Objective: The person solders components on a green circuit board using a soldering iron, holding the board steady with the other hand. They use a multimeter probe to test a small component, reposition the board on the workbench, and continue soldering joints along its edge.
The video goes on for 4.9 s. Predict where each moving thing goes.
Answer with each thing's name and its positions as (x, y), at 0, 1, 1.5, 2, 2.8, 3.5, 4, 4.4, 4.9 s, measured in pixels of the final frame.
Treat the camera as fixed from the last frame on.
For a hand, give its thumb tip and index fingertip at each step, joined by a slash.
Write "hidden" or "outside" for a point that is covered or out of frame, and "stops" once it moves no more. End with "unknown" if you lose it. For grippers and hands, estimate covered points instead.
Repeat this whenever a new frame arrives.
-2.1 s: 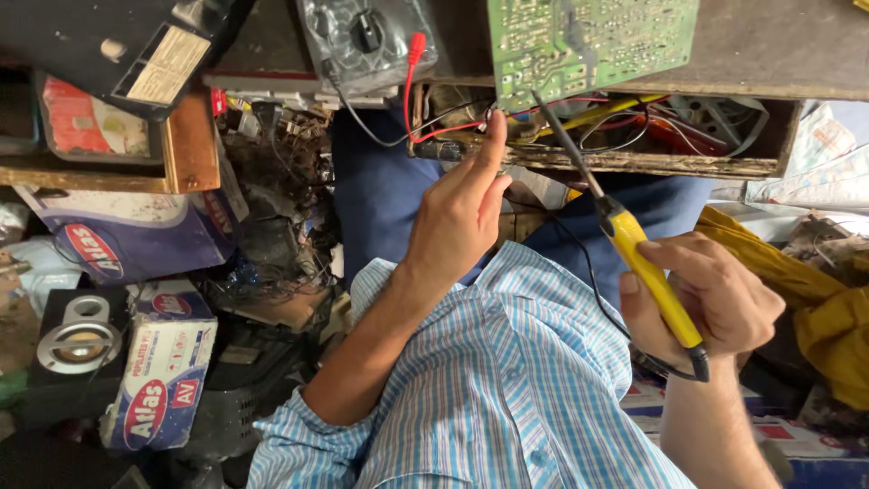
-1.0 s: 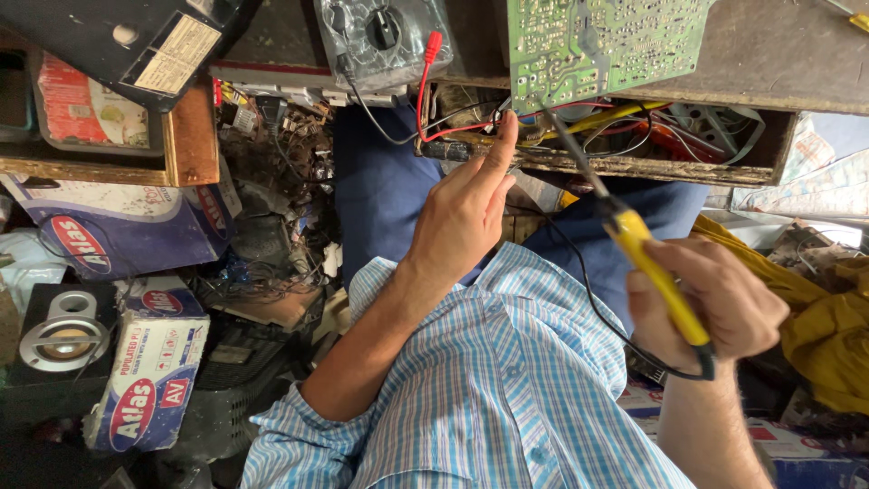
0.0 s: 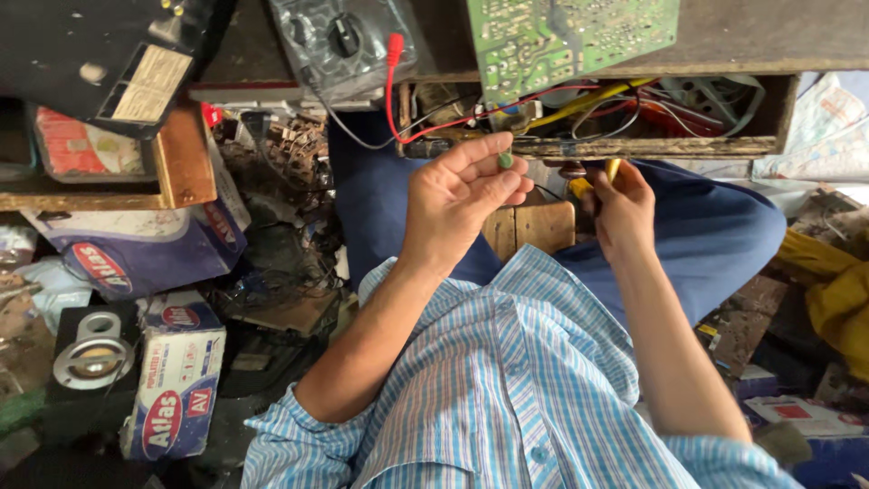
yellow soldering iron: (610, 173) (526, 186) hidden hidden hidden hidden hidden hidden hidden
multimeter probe with black lead: hidden hidden hidden (707, 64) (556, 135) (748, 199) (793, 203) (644, 197) (423, 75)
left hand: (512, 174)/(511, 139) (387, 175)/(386, 167) (320, 213)/(337, 205) (303, 208)/(321, 202) (343, 200)/(353, 192) (622, 221)/(624, 213) (566, 229)/(567, 224) (507, 158)/(506, 151) (232, 81)/(231, 64)
right hand: (595, 159)/(601, 141) (503, 203)/(495, 206) (503, 176)/(478, 182) (777, 253)/(746, 258) (534, 164)/(507, 188) (730, 239)/(705, 234) (759, 243)/(737, 232) (614, 250)/(599, 211) (409, 127)/(399, 82)

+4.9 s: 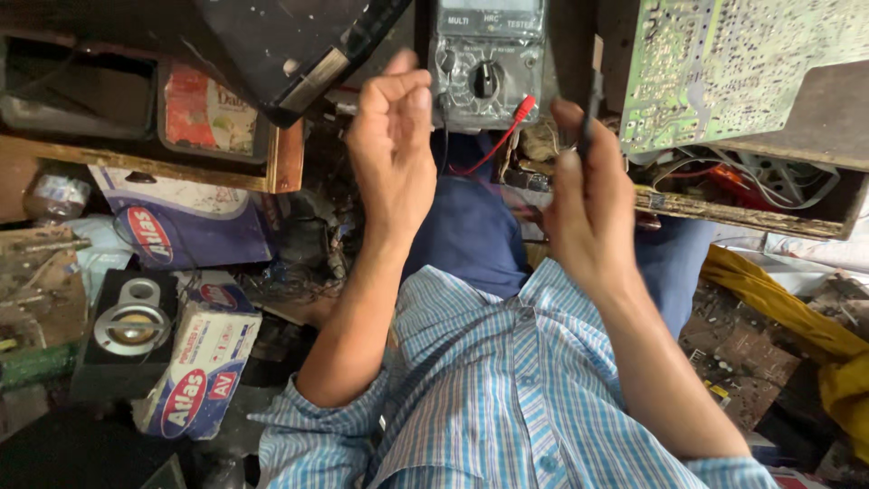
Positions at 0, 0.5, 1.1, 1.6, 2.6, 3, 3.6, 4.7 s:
multimeter probe with black lead: (589, 120) (746, 110) (820, 154) (755, 155) (586, 193) (580, 204) (548, 207) (535, 183)
multimeter probe with red lead: hidden hidden (516, 132) (709, 133) (527, 174) (522, 174) (500, 172) (494, 188)
left hand: (422, 94)/(423, 79) (547, 258)/(552, 252) (548, 228)/(560, 215) (486, 106)/(502, 77) (473, 119)/(477, 99) (467, 132)/(473, 93) (480, 147)/(471, 95) (489, 154)/(462, 103)
right hand: (565, 160)/(560, 120) (697, 144)/(665, 135) (727, 151)/(702, 142) (680, 152)/(650, 142) (529, 184)/(523, 195) (521, 184)/(514, 186) (497, 177)/(495, 180) (530, 188)/(540, 167)

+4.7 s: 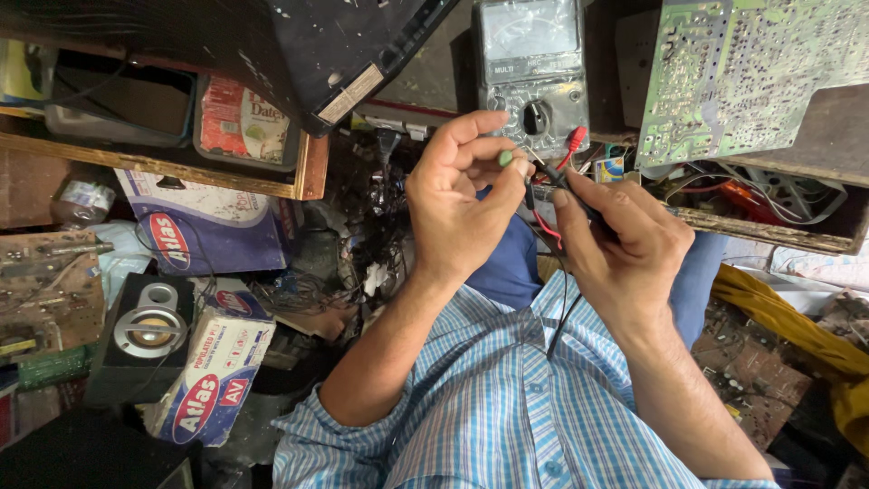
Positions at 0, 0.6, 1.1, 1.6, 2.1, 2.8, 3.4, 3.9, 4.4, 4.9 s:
small green component: (505, 159) (505, 161) (505, 163) (508, 152) (510, 156) (538, 158) (561, 170) (558, 146) (557, 158) (515, 132)
multimeter probe with black lead: (568, 190) (560, 188) (562, 187) (580, 186) (573, 190) (583, 167) (620, 155) (614, 151) (626, 153) (583, 172)
multimeter probe with red lead: (528, 194) (526, 194) (527, 197) (530, 191) (532, 193) (564, 201) hidden hidden hidden (569, 179)
left hand: (523, 162)/(500, 114) (522, 164)/(497, 116) (522, 170)/(497, 119) (524, 158)/(496, 110) (526, 163)/(496, 111) (546, 170)/(548, 143) (555, 175)/(573, 143) (547, 163)/(558, 131) (563, 166)/(562, 157) (523, 145)/(519, 110)
right hand: (562, 195)/(573, 175) (556, 193)/(566, 173) (561, 195)/(570, 178) (575, 189)/(586, 177) (565, 191)/(576, 174) (583, 184)/(576, 173) (582, 178)/(576, 180) (569, 171)/(562, 171) (572, 163)/(569, 162) (564, 199)/(580, 183)

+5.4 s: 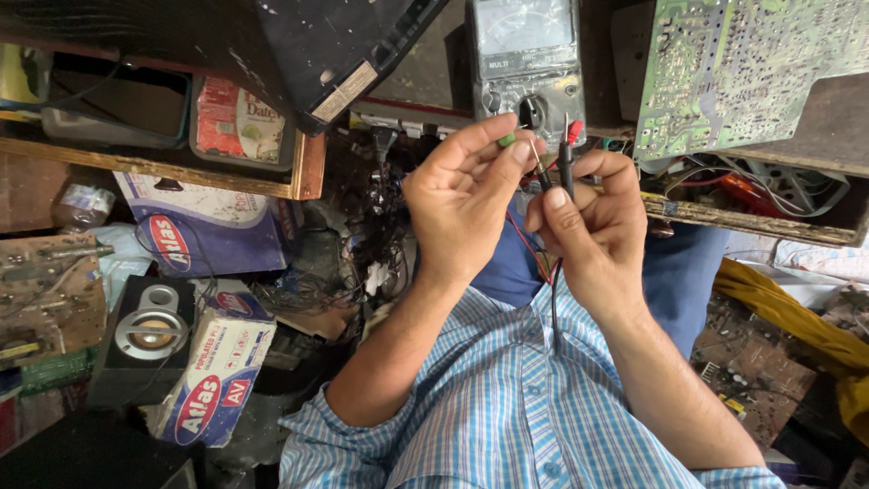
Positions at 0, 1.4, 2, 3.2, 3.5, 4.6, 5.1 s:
small green component: (506, 140) (511, 155) (503, 161) (515, 167) (517, 167) (523, 168) (525, 166)
multimeter probe with black lead: (566, 168) (620, 218) (606, 177) (569, 187) (586, 187) stops
multimeter probe with red lead: (546, 182) (539, 185) (527, 196) (533, 205) (533, 206) (539, 207) (540, 205)
left hand: (520, 149)/(512, 116) (524, 162)/(517, 139) (519, 162)/(510, 145) (527, 175)/(498, 129) (529, 172)/(500, 127) (535, 174)/(506, 131) (537, 173)/(508, 130)
right hand: (554, 191)/(576, 168) (539, 199)/(551, 181) (605, 185)/(597, 145) (566, 200)/(580, 170) (580, 190)/(592, 169) stops

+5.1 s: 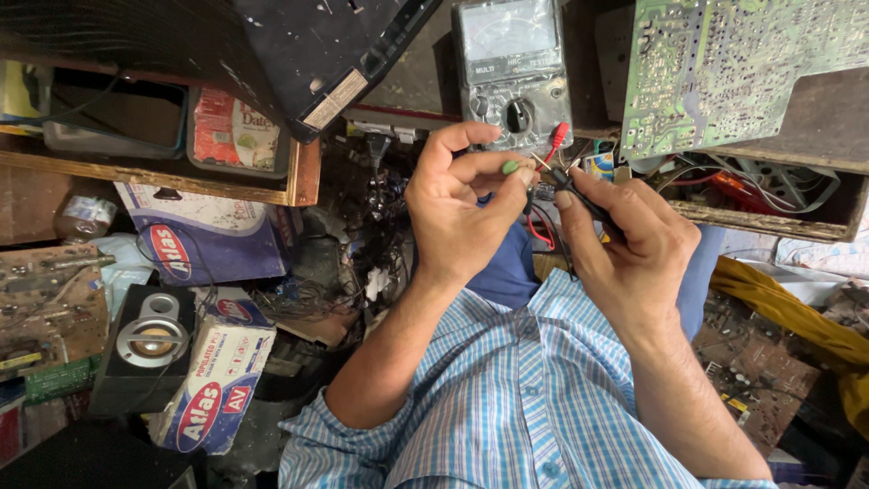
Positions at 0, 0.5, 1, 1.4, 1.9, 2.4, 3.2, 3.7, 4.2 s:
small green component: (511, 167) (513, 166) (514, 164) (516, 167) (514, 176) (456, 167) (440, 318) (372, 245) hidden
multimeter probe with black lead: (570, 187) (572, 189) (573, 187) (572, 189) (586, 204) hidden hidden hidden hidden
left hand: (523, 174)/(493, 132) (525, 173)/(497, 130) (526, 170)/(496, 128) (529, 173)/(499, 132) (527, 184)/(521, 158) (476, 180)/(462, 141) (460, 318)/(451, 295) (378, 252)/(366, 233) (555, 195)/(552, 175)
right hand: (564, 195)/(577, 174) (564, 198)/(577, 172) (569, 194)/(582, 171) (565, 197)/(577, 171) (585, 219)/(587, 200) (467, 275)/(453, 253) (523, 228)/(510, 197) unknown

